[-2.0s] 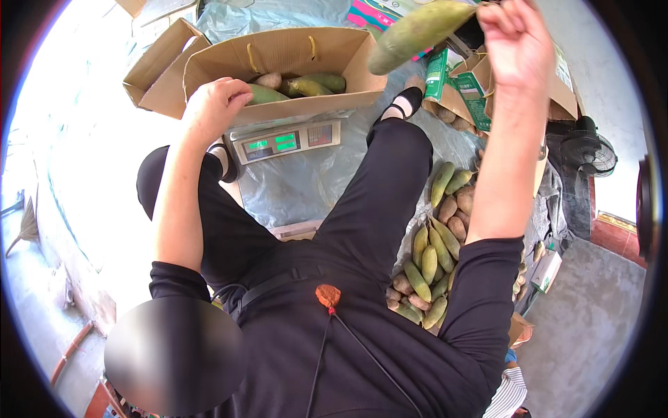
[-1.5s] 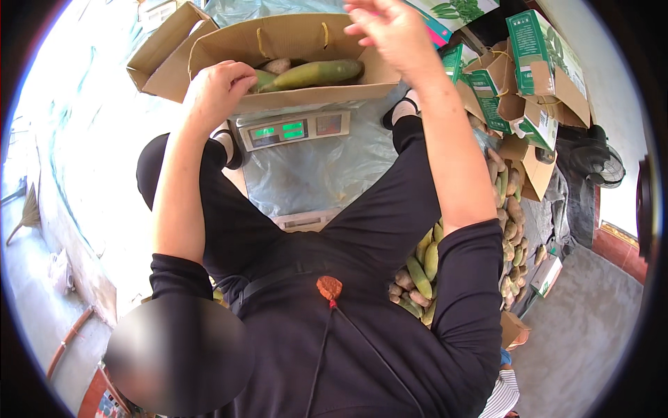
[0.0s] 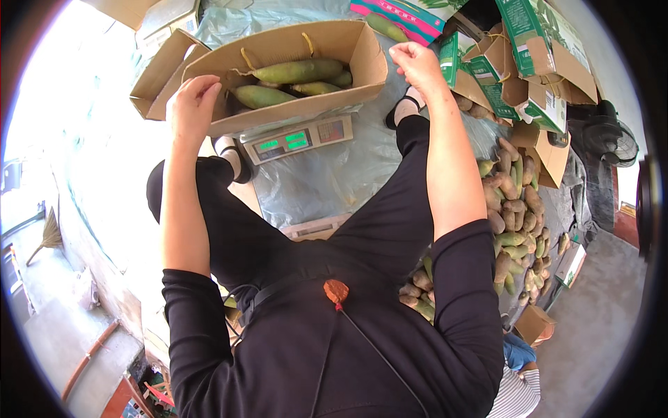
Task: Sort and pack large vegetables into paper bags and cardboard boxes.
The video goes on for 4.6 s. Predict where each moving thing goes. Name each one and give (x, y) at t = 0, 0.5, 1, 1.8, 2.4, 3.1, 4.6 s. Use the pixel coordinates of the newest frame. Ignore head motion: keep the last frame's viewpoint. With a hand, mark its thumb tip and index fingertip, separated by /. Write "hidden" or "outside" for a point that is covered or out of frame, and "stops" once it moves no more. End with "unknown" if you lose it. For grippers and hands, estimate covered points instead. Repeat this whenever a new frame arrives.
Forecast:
brown paper bag with yellow handles: (284, 75) (282, 76) (286, 78) (154, 143) (193, 269) (198, 259) (198, 259)
green radish with thin root: (297, 71) (297, 71) (287, 70) (141, 148) (188, 249) hidden hidden
left hand: (216, 86)/(216, 80) (175, 88)/(171, 84) (207, 108)/(198, 116) (128, 201)/(129, 203) (161, 288)/(159, 292) (133, 187)/(127, 176) (287, 112)/(291, 99)
right hand: (389, 50)/(392, 53) (377, 69)/(391, 73) (382, 70)/(390, 71) (208, 74)/(221, 69) (214, 247)/(214, 238) (220, 84)/(220, 84) (561, 56)/(560, 57)

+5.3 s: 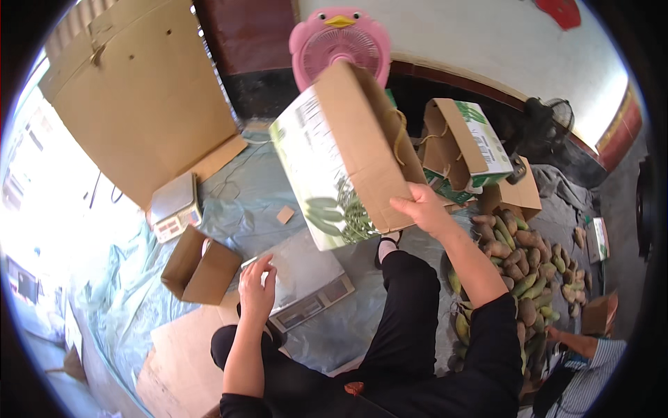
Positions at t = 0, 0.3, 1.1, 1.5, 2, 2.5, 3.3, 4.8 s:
green and white printed paper bag with yellow handles: (344, 157) (269, 232) (291, 260) (281, 260) (284, 258) (283, 259) (281, 256) (282, 266)
green radish: (475, 355) (475, 355) (475, 355) (475, 355) (475, 355) (471, 356) (468, 281) hidden
left hand: (272, 272)/(270, 258) (259, 275)/(258, 264) (272, 280)/(272, 265) (265, 278)/(265, 264) (271, 275)/(271, 264) (271, 277)/(272, 271) (269, 297)/(268, 287) (266, 301)/(267, 291)
right hand: (395, 197)/(387, 191) (330, 250)/(327, 246) (418, 221)/(415, 218) (432, 325)/(430, 324) (475, 359)/(480, 356) (481, 361)/(490, 362) (474, 284)/(485, 274) (414, 226)/(416, 215)

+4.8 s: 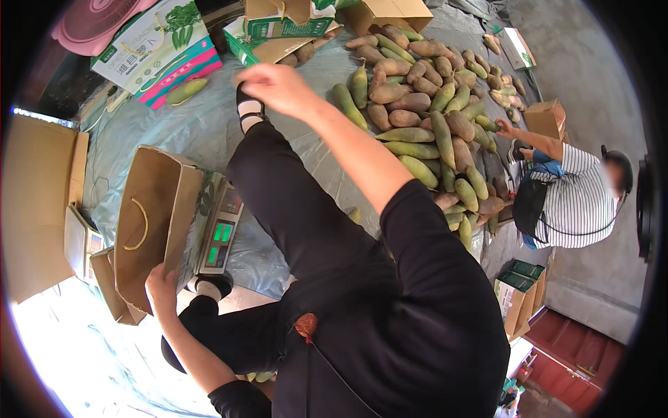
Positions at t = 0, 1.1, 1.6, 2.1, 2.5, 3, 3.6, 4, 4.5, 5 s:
green and white printed paper bag with yellow handles: (162, 228) (162, 227) (158, 225) (154, 227) (155, 243) (153, 242) (158, 227) (160, 228) (160, 224) (154, 224)
plump light green radish: (419, 171) (423, 176) (417, 163) (325, 76) (143, 182) (171, 216) stops
yellowish green radish: (393, 165) (393, 165) (393, 165) (393, 165) (393, 165) (393, 165) (393, 165) (384, 161) (380, 159) (404, 185)
right hand: (245, 91)/(243, 79) (405, 173)/(402, 170) (420, 167)/(420, 156) (351, 71)/(354, 50) (134, 176)/(129, 148) (140, 197)/(134, 182) (393, 156)/(394, 155) (381, 163)/(382, 152) (379, 156)/(380, 155) (380, 187)/(378, 186)

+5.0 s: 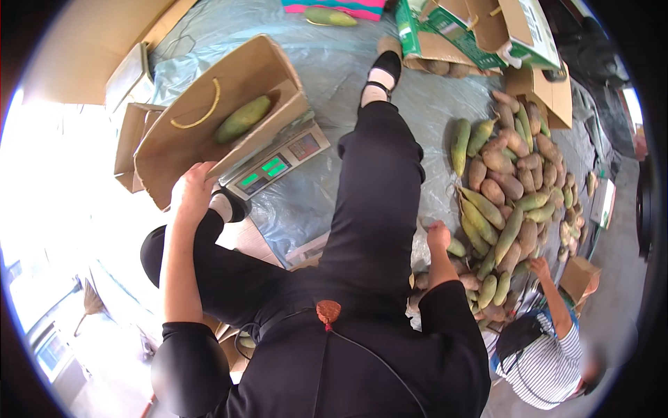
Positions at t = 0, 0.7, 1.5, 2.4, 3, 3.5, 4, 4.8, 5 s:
green and white printed paper bag with yellow handles: (222, 117) (219, 120) (213, 125) (215, 131) (214, 128) (220, 121) (217, 122) (212, 126) (207, 122)
yellowish green radish: (454, 247) (228, 141) stops
light green radish: hidden (479, 158) (232, 134) stops
thick brown radish: hidden hidden hidden (423, 296) (423, 296) (423, 296) (441, 272) (269, 68) (253, 88)
left hand: (212, 178)/(214, 166) (216, 175)/(221, 161) (209, 172)/(211, 158) (227, 161)/(230, 149) (198, 170)/(199, 156) (210, 173)/(212, 158) (210, 178)/(215, 165) (211, 177)/(215, 164) (209, 175)/(214, 159)
right hand: (432, 230)/(431, 227) (498, 169)/(512, 161) (225, 96)/(224, 82) (444, 289)/(445, 288) (430, 296)/(439, 281) (421, 292)/(424, 287) (443, 276)/(454, 264) (274, 72)/(277, 22) (251, 97)/(233, 78)

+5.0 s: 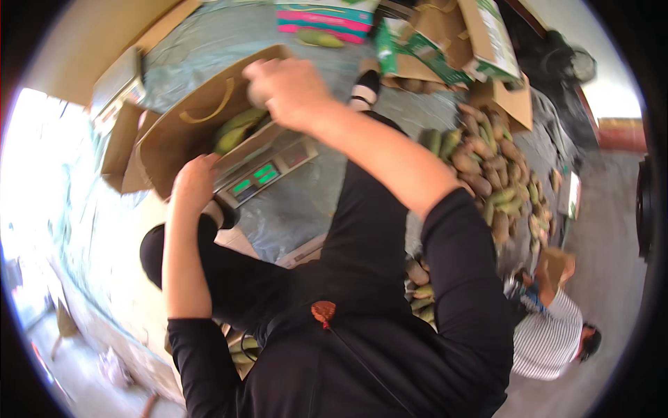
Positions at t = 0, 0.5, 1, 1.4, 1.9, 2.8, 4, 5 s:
thick brown radish: (261, 92) (278, 100) stops
long green radish: (482, 225) (482, 225) (482, 225) (484, 226) (475, 213) (345, 66) (213, 130) (213, 130)
slender pale green radish: (380, 239) (380, 239) (380, 239) (380, 239) (380, 239) (380, 239) (380, 239) (407, 208)
left hand: (212, 172)/(217, 158) (206, 174)/(209, 163) (201, 174)/(203, 164) (203, 171)/(203, 161) (197, 176)/(195, 164) (206, 179)/(205, 165) (207, 166)/(206, 150) (212, 170)/(206, 169)
right hand: (269, 96)/(255, 76) (393, 92)/(396, 81) (455, 231)/(460, 232) (468, 243)/(473, 250) (461, 223)/(461, 228) (394, 78)/(388, 78) (408, 251)/(406, 251) (375, 234)/(379, 235)

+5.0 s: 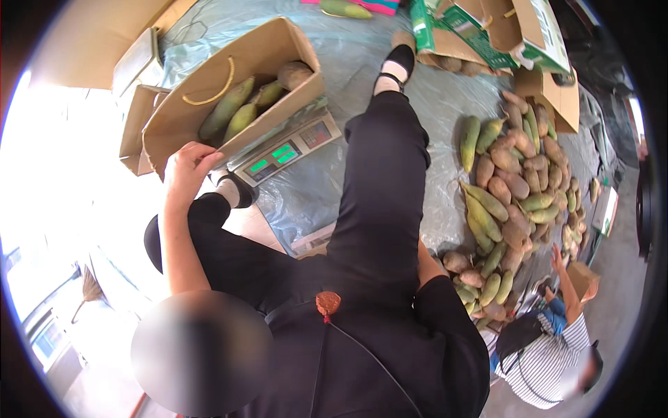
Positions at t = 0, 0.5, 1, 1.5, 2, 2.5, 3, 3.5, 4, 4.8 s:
slender pale green radish: (436, 204) (453, 188) (359, 16) (241, 132) stops
tapered yellow-green radish: (483, 217) (483, 217) (483, 217) (483, 217) (483, 217) (483, 217) (483, 217) (486, 221) (475, 214) (432, 48)
left hand: (217, 155)/(211, 153) (212, 164)/(208, 159) (211, 163)/(210, 158) (208, 167)/(207, 160) (205, 158)/(206, 141) (211, 146)/(212, 131) (204, 143)/(203, 131) (209, 140)/(210, 131) (206, 144)/(205, 133) (215, 162)/(213, 156)
right hand: (401, 224)/(406, 225) (451, 190)/(461, 184) (413, 15)/outside (317, 43)/(321, 22) (433, 202)/(436, 199) (406, 252)/(409, 252) (455, 203)/(461, 195) (459, 201)/(461, 199) (459, 205)/(459, 199) (510, 31)/(507, 21)

